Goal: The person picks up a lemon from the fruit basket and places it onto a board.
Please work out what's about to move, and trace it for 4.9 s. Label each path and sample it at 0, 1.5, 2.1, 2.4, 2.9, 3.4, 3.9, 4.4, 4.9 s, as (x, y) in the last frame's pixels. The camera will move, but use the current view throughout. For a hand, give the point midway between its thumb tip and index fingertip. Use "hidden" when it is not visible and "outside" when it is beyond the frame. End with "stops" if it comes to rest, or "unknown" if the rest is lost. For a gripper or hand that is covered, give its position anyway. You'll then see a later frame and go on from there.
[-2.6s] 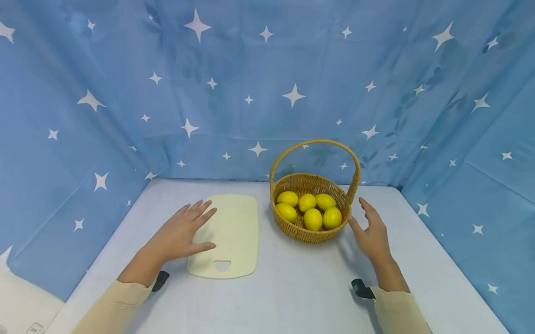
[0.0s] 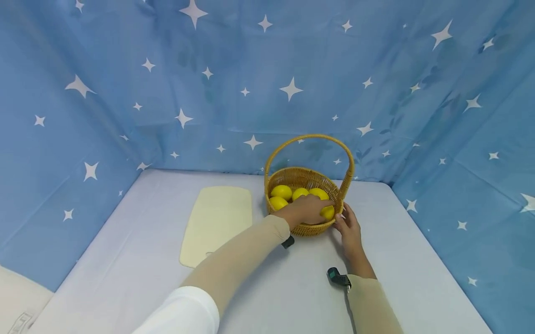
yellow lemon: (327, 212) (323, 211) (302, 205) (288, 202) (261, 202) (247, 199) (241, 194) stops
left hand: (337, 212) (330, 212) (308, 208) (293, 205) (268, 205) (252, 202) (246, 196) stops

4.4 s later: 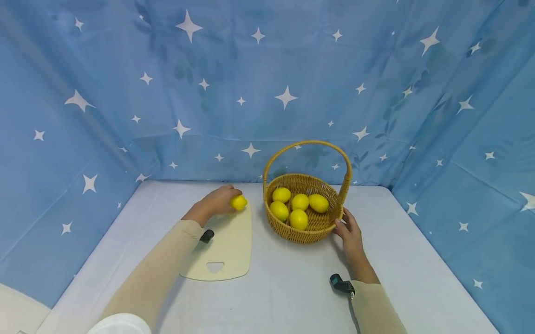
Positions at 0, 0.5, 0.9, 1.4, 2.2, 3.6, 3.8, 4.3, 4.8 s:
left hand: (243, 203) (246, 201) (247, 202) (244, 201) (243, 200) (292, 220) (298, 218) (308, 213) (312, 221)

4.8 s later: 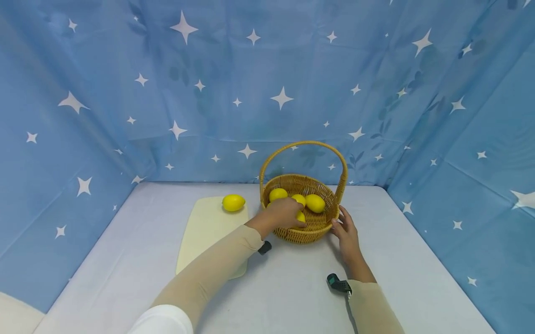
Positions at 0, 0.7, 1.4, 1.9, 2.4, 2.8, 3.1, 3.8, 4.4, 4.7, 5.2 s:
yellow lemon: (298, 219) (300, 223) (298, 215) (289, 209) (273, 211) (258, 213) (246, 218) (221, 214) (208, 211) (206, 207) (207, 203)
left hand: (308, 221) (308, 222) (307, 220) (298, 213) (282, 214) (267, 218) (254, 223) (230, 219) (216, 212) (214, 209) (215, 204)

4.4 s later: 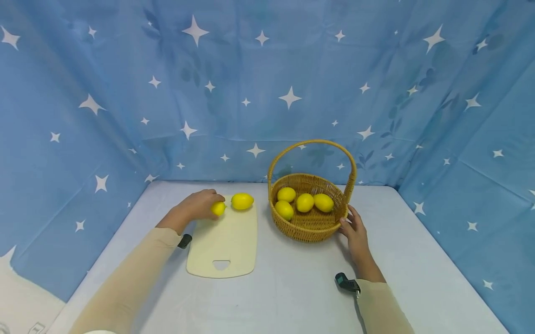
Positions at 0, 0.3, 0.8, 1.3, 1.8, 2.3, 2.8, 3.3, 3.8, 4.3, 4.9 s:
left hand: (225, 210) (223, 207) (224, 202) (225, 202) (226, 202) (240, 203) (261, 212) (282, 214) (298, 212) (301, 209) (297, 212)

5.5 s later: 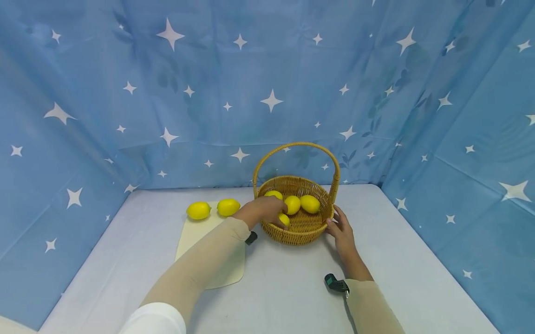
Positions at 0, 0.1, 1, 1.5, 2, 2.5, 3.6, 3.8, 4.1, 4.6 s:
yellow lemon: (283, 220) (282, 221) (284, 212) (282, 211) (274, 214) (258, 222) (231, 232) stops
left hand: (292, 223) (291, 222) (294, 214) (292, 213) (283, 217) (269, 224) (240, 235) stops

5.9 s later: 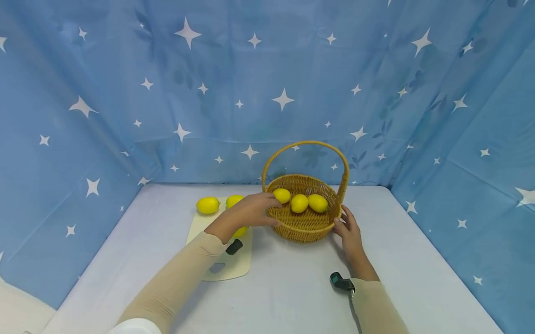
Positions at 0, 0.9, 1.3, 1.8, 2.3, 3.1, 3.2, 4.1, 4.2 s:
yellow lemon: (299, 203) (299, 203) (301, 203) (302, 205) (300, 209) (296, 211) (295, 210) (291, 210) (290, 210)
left hand: (285, 218) (306, 209) (310, 205) (311, 208) (310, 213) (303, 212) (302, 212) (296, 212) (296, 213)

